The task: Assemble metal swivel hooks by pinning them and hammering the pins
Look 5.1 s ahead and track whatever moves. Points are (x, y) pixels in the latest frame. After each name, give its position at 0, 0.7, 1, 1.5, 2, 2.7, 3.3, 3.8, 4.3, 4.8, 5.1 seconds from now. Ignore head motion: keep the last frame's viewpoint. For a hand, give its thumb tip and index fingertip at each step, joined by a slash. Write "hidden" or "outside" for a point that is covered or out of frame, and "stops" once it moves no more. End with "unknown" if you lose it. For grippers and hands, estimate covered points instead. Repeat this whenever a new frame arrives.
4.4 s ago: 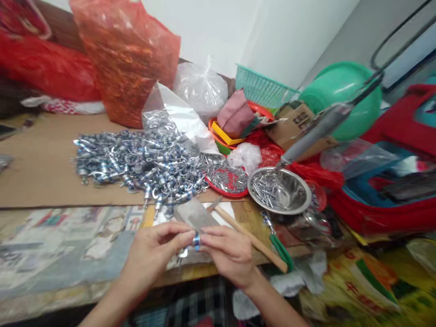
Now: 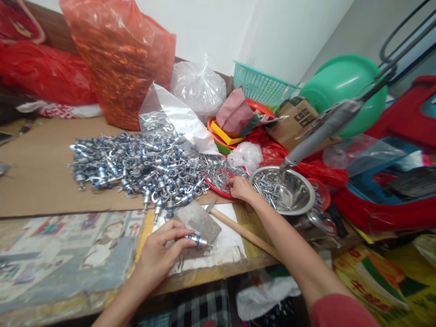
silver and blue swivel hook: (196, 240) (192, 240) (194, 245) (198, 246) (195, 244) (192, 242) (189, 241) (188, 243) (186, 243) (189, 242) (191, 243)
left hand: (193, 238)/(196, 235) (192, 240)/(197, 236) (192, 239)/(193, 240) (193, 239)/(197, 242) (194, 240)/(194, 227) (195, 240)/(182, 210) stops
right hand: (232, 189)/(226, 187) (195, 236)/(194, 237) (201, 256)/(196, 244) (212, 259)/(196, 253) (198, 253)/(194, 247) (230, 185)/(224, 179) (203, 233)/(194, 230) (199, 236)/(192, 240) (187, 234)/(184, 233) (226, 220)/(225, 206) (208, 226)/(211, 206)

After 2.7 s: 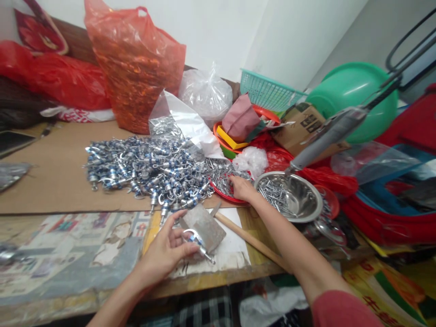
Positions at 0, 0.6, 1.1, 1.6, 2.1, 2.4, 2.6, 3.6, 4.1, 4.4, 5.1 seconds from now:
wooden-handled hammer: (248, 237) (248, 237) (248, 237) (248, 237) (248, 237) (248, 237) (248, 237) (247, 238) (252, 240) (244, 269) (237, 239)
left hand: (200, 244)/(188, 213) (198, 245)/(188, 213) (198, 246)/(188, 214) (197, 246)/(188, 214) (199, 245)/(188, 214) (199, 245)/(189, 213) (200, 245)/(190, 213) (199, 246)/(189, 213) (200, 245)/(189, 213) (201, 245)/(189, 214) (96, 196)/(93, 191)
right hand: (235, 190)/(229, 183) (208, 237)/(200, 233) (205, 240)/(198, 243) (193, 237)/(190, 236) (230, 225)/(230, 210) (213, 230)/(216, 210) (213, 219)/(210, 219) (236, 231)/(233, 220) (249, 251)/(235, 229) (243, 267)/(227, 244) (233, 221)/(228, 216)

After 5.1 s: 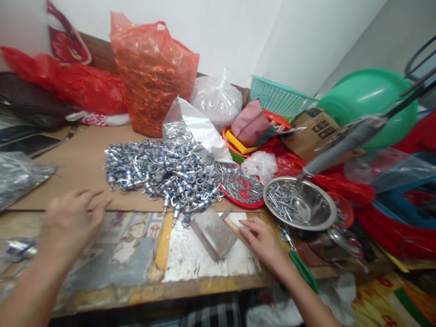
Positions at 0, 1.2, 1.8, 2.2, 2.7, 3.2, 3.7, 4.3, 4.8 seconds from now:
wooden-handled hammer: (249, 243) (265, 255) stops
silver and blue swivel hook: hidden (209, 241) (208, 241) (213, 247) (211, 256) (211, 253) (214, 254) (212, 249) (212, 250)
left hand: (116, 195)/(112, 191) (206, 244)/(207, 233) (207, 244)/(211, 235) (207, 244)/(209, 241) (211, 248)/(212, 245) (212, 244)/(202, 221) (213, 245)/(200, 219) (209, 247)/(202, 237) (208, 247)/(201, 235)
right hand: (243, 225)/(238, 219) (231, 203)/(227, 203) (211, 240)/(210, 243) (226, 267)/(213, 260) (222, 262)/(210, 253) (244, 201)/(236, 193) (244, 190)/(241, 189) (223, 246)/(210, 244) (238, 246)/(224, 235)

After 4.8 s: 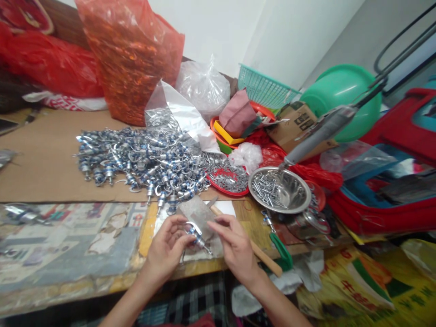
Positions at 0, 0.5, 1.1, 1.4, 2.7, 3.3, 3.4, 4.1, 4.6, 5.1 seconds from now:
wooden-handled hammer: (251, 243) (250, 230) (246, 233) (246, 238) stops
left hand: (192, 233)/(185, 222) (193, 232)/(183, 219) (193, 232)/(193, 226) (191, 229)/(195, 232) (194, 231)/(197, 231) (197, 236)/(195, 224) (197, 237)/(191, 216) (197, 229)/(187, 206) stops
right hand: (222, 230)/(209, 221) (248, 239)/(242, 220) (235, 232)/(230, 216) (234, 191)/(229, 186) (203, 240)/(203, 223) (204, 243)/(197, 238) (200, 241)/(197, 237) (235, 182)/(230, 179) (202, 225)/(192, 227) (197, 248)/(193, 246)

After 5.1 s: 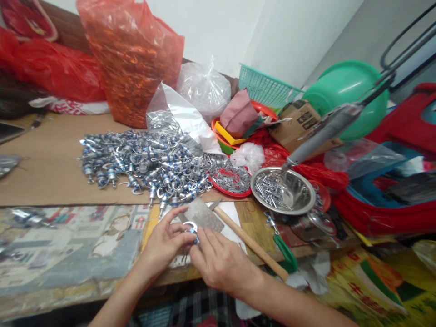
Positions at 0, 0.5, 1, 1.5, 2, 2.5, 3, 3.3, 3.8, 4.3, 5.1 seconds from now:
wooden-handled hammer: (248, 241) (248, 241) (248, 242) (253, 248) (248, 250) (246, 250) (249, 241) stops
left hand: (197, 234)/(189, 209) (196, 234)/(190, 208) (198, 233)/(189, 207) (197, 232)/(189, 208) (197, 234)/(188, 207) (197, 233)/(189, 208) (196, 230)/(198, 231) (195, 233)/(199, 230) (194, 233)/(194, 213) (196, 233)/(198, 235) (200, 235)/(185, 206)
right hand: (199, 251)/(195, 249) (195, 255)/(188, 248) (238, 228)/(234, 227) (231, 233)/(228, 222) (245, 250)/(232, 228) (242, 249)/(232, 227) (233, 190)/(229, 186) (229, 182)/(227, 182) (201, 226)/(194, 224) (209, 246)/(198, 238) (230, 195)/(224, 191)

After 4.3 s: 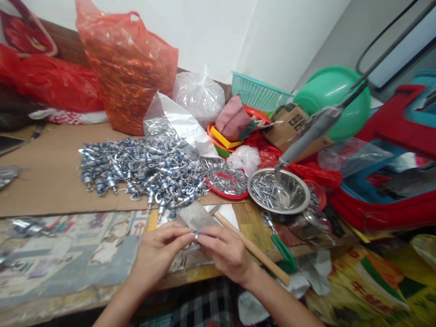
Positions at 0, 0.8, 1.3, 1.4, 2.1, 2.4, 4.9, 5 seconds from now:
left hand: (194, 235)/(196, 238) (198, 237)/(184, 210) (193, 234)/(179, 206) (193, 235)/(180, 206) (193, 237)/(181, 208) (193, 236)/(182, 208) (93, 187)/(96, 188) (97, 185)/(96, 186)
right hand: (207, 247)/(196, 240) (228, 197)/(221, 194) (231, 189)/(224, 186) (225, 195)/(219, 193) (196, 233)/(187, 234) (203, 239)/(188, 235) (115, 207)/(119, 207) (116, 208)/(120, 208)

